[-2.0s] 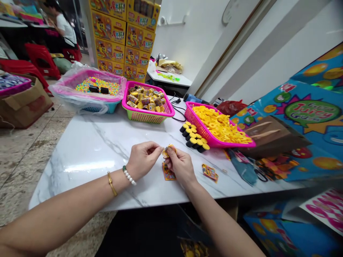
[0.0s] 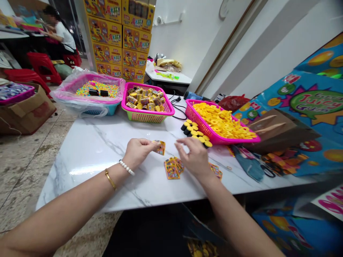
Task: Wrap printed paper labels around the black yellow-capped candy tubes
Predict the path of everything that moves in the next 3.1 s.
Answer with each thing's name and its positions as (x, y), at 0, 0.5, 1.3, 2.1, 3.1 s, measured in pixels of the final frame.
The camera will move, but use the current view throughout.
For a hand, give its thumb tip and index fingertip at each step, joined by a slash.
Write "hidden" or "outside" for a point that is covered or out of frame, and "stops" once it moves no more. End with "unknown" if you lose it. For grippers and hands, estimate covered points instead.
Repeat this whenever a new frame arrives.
printed orange paper label: (160, 148) (161, 153) (155, 142) (155, 145) (146, 139)
black yellow-capped candy tube: hidden hidden (166, 143) (164, 145) (153, 140)
left hand: (161, 144)/(156, 149) (159, 148)/(157, 151) (154, 139)/(155, 141) (153, 140)/(153, 143) (155, 143)/(151, 140)
right hand: (177, 143)/(177, 143) (193, 142)/(195, 140) (169, 142)/(167, 140) (164, 144)/(168, 143) (156, 142)/(151, 133)

